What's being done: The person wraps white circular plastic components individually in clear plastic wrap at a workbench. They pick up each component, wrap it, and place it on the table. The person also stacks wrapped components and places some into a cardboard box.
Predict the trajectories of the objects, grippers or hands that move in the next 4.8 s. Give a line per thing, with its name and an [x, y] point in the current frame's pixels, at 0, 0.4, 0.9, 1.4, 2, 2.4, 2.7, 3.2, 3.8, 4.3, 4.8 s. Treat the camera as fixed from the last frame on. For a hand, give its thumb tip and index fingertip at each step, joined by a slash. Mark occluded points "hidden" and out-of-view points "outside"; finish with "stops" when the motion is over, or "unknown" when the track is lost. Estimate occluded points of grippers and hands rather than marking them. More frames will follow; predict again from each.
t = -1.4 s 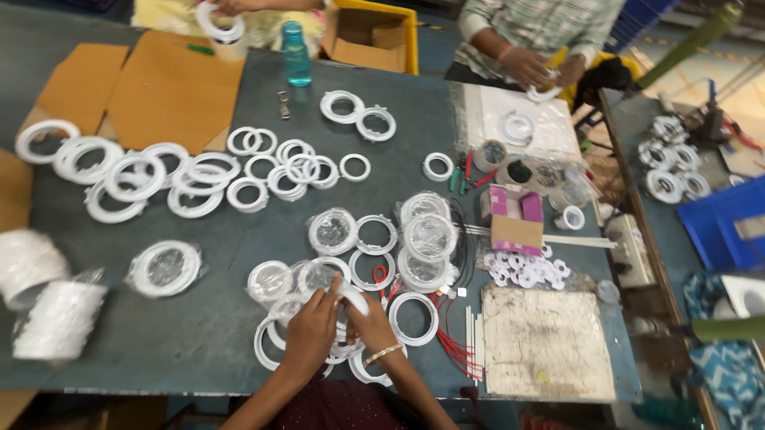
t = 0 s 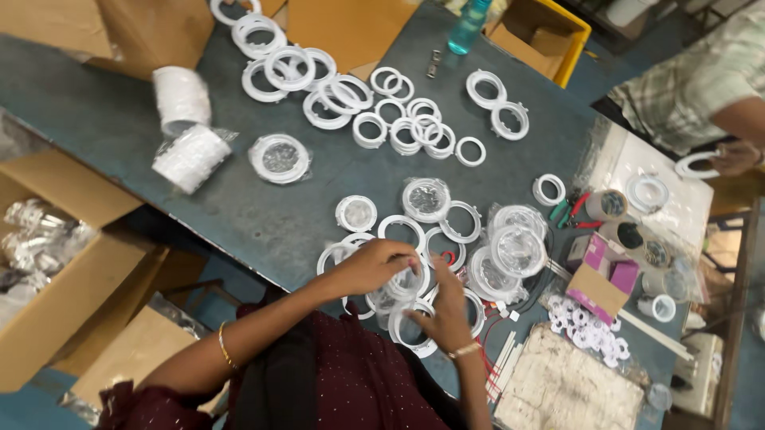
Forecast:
white ring in clear plastic bag: [403, 278] [363, 290] [272, 270] [222, 200] [225, 184] [225, 177] [216, 169] [219, 178] [224, 188] [268, 198] [264, 158]
left hand: [413, 264]/[418, 269] [365, 271]/[359, 225] [249, 243]/[248, 221] [203, 172]/[202, 146] [217, 149]/[225, 140] [206, 138]/[241, 120] [223, 132]/[234, 131] [223, 141]/[240, 135] [224, 147]/[235, 150] [234, 107]/[242, 75] outside
right hand: [409, 307]/[432, 263] [391, 256]/[386, 249] [294, 218]/[285, 225] [241, 147]/[245, 148] [242, 131]/[261, 118] [253, 130]/[259, 125] [237, 118]/[242, 110] [214, 126]/[240, 132] [218, 144]/[239, 131] [272, 163]/[280, 164] [260, 137]/[276, 131]

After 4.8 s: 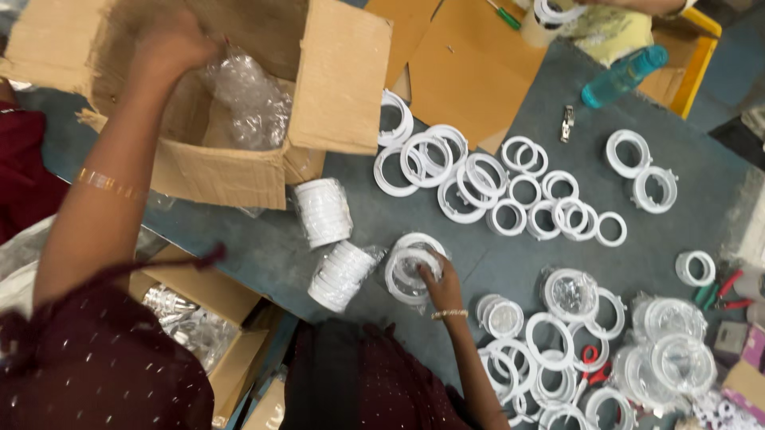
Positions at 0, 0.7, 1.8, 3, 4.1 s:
clear plastic bag: hidden hidden hidden [231, 108] [499, 346]
left hand: [226, 43]/[195, 37] [263, 102]/[246, 100] [271, 100]/[261, 101] [233, 88]/[236, 80] [475, 321]/[486, 318]
right hand: [421, 267]/[431, 251] [486, 295]/[489, 287] [466, 259]/[468, 244] [269, 102]/[273, 79] [551, 368]/[538, 364]

